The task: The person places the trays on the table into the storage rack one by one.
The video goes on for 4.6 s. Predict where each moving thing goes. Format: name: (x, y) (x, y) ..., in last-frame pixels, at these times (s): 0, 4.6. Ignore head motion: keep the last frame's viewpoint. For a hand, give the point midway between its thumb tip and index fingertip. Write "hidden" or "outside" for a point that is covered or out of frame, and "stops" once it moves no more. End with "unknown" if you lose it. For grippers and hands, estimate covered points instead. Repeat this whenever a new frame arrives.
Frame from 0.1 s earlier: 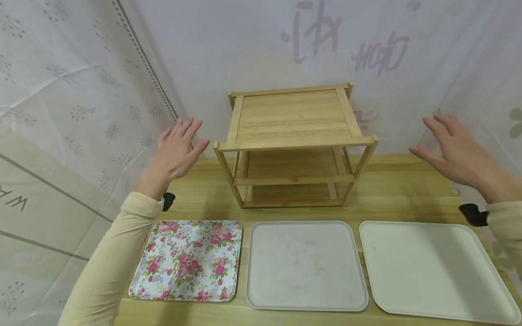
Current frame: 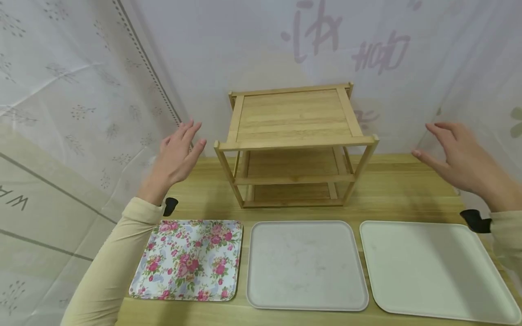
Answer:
left hand: (195, 130) (229, 175)

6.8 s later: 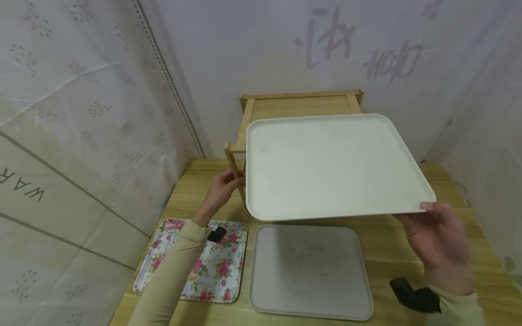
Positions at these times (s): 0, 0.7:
large cream tray: (331, 165) (311, 148)
right hand: (411, 189) (377, 169)

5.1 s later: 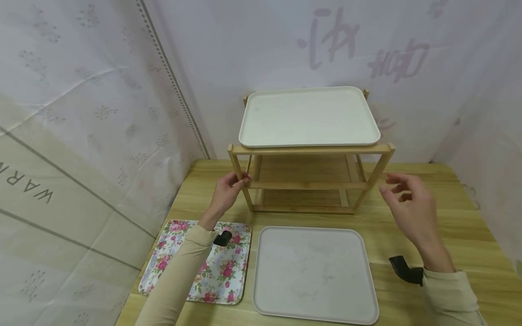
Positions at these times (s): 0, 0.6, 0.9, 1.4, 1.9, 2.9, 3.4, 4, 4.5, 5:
light gray tray: (314, 273) (314, 273) (314, 273) (314, 272) (316, 271) hidden hidden (319, 251) (316, 235) (313, 219)
right hand: (379, 183) (371, 263) (368, 279) (365, 292) (369, 289) unknown

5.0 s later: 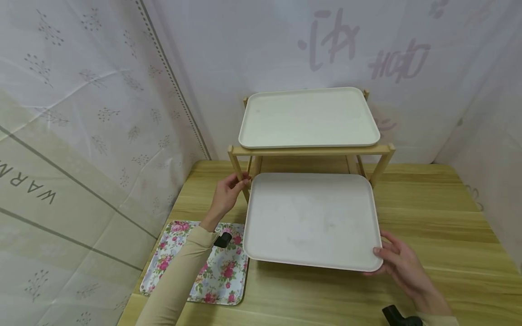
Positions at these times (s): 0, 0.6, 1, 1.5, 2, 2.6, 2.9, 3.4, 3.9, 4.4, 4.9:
light gray tray: (312, 220) (309, 203) (309, 191) (308, 184) (308, 182) (308, 179) (307, 173) (306, 166) (307, 162) stops
right hand: (368, 241) (362, 223) (360, 211) (359, 203) (356, 217) (354, 220) (351, 211) (347, 199) (346, 192) (344, 187) (344, 185)

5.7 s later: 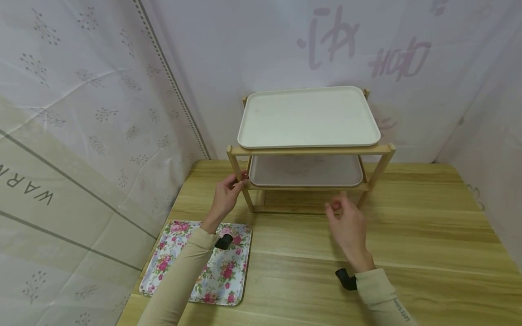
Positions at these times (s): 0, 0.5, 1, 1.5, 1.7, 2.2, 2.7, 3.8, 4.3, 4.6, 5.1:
pink floral tray: (198, 262) (198, 262) (198, 262) (198, 262) (198, 262) (199, 263) (201, 262) (214, 264) (224, 264) (234, 263) (247, 263)
right hand: (324, 204) (265, 263) (236, 296) (233, 302) (234, 305) (236, 300) (239, 291) (253, 285) (264, 284) (273, 279) (290, 273)

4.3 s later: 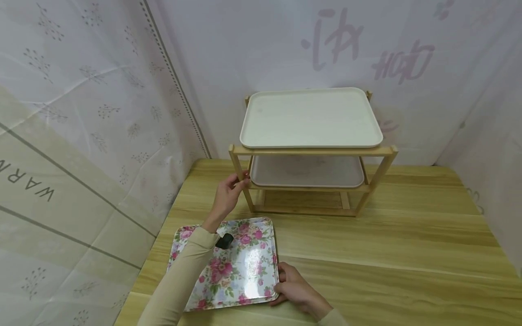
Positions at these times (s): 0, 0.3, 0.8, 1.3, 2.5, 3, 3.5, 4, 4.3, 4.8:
pink floral tray: (224, 264) (234, 263) (248, 262) (263, 264) (301, 249) (306, 240) (304, 226) (305, 213) (303, 207) (304, 203)
right hand: (264, 284) (273, 279) (290, 274) (307, 273) (351, 268) (352, 264) (346, 250) (343, 237) (341, 232) (338, 229)

